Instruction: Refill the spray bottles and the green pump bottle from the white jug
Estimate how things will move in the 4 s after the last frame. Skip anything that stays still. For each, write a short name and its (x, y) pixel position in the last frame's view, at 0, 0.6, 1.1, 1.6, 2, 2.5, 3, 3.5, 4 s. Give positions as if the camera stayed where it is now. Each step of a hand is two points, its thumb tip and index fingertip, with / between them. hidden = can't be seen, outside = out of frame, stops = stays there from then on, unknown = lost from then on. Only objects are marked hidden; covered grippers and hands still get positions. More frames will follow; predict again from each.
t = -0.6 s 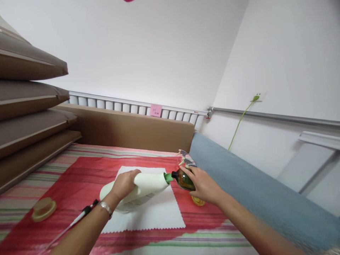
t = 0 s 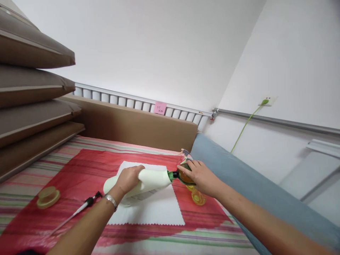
white detergent jug: (142, 185) (146, 186) (145, 187) (144, 188) (145, 189) (124, 184) (137, 180) stops
dark green bottle: (186, 174) (184, 175) (188, 172) (188, 172) (189, 174) (184, 184) (182, 242) (168, 249) outside
left hand: (138, 175)/(144, 171) (140, 178)/(147, 174) (142, 180)/(147, 176) (140, 181)/(147, 176) (142, 182)/(148, 178) (115, 177)/(118, 169) (127, 172)/(127, 168) (121, 187)/(119, 177) (95, 202)/(94, 199)
right hand: (197, 179)/(178, 167) (191, 183)/(176, 172) (179, 182)/(173, 174) (177, 182)/(173, 174) (178, 187)/(173, 178) (184, 195)/(189, 170) outside/(190, 221) unknown

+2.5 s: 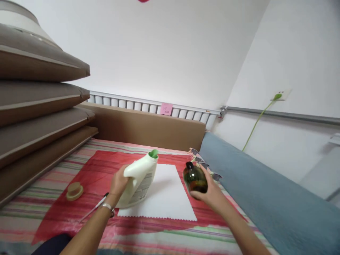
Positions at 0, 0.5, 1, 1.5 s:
white detergent jug: (139, 181) (150, 177) stops
dark green bottle: (195, 179) (196, 234) (183, 240) (170, 246)
black pump head with tube: (101, 202) (101, 202) (101, 202) (109, 195)
left hand: (130, 173)/(133, 167) (141, 170)/(140, 166) (135, 183)/(133, 174) (114, 196)/(113, 194)
right hand: (195, 190)/(199, 166) (196, 246)/(203, 216) unknown

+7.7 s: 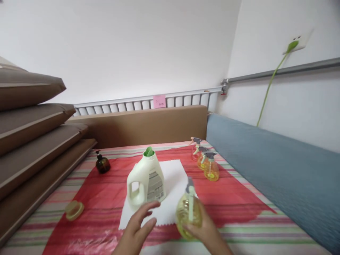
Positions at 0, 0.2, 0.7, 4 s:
yellow spray bottle: (200, 212) (163, 252) (148, 249) (206, 224)
grey spray head with tube: (199, 187) (162, 210) (138, 214) (106, 198)
left hand: (154, 219)/(157, 207) (155, 225)/(164, 205) (139, 238)/(141, 213) (136, 176)/(138, 171)

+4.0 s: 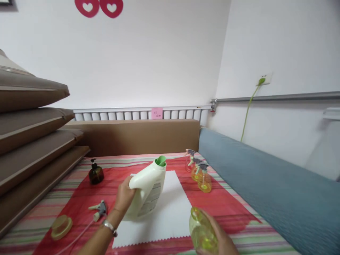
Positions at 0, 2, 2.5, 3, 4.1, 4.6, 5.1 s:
white detergent jug: (144, 191) (152, 196) (149, 198) (150, 199) (141, 192) stops
yellow spray bottle: (203, 232) (199, 165) hidden hidden hidden hidden hidden
grey spray head with tube: (100, 209) (100, 209) (100, 209) (100, 209) (100, 209) (101, 209) (93, 185)
left hand: (136, 185)/(138, 181) (144, 189)/(149, 186) (145, 191)/(150, 188) (144, 193)/(149, 189) (130, 194)/(129, 188) (104, 210)/(102, 207) (96, 189)/(96, 189)
right hand: (205, 239)/(202, 207) (189, 177)/(182, 171) unknown

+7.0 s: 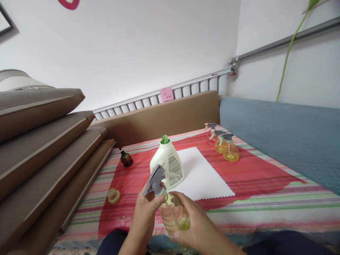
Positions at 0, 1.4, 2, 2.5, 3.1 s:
yellow spray bottle: (175, 214) (164, 216) (168, 216) (170, 213) (169, 216)
grey spray head with tube: (156, 181) (142, 185) (148, 186) (153, 183) (152, 187)
left hand: (164, 195)/(163, 184) (147, 202)/(158, 186) (155, 202)/(158, 186) (156, 196)/(158, 185) (154, 201)/(157, 181)
right hand: (173, 233)/(168, 193) (161, 237)/(154, 194) (164, 231)/(161, 192) (169, 230)/(165, 190) (165, 230)/(162, 191)

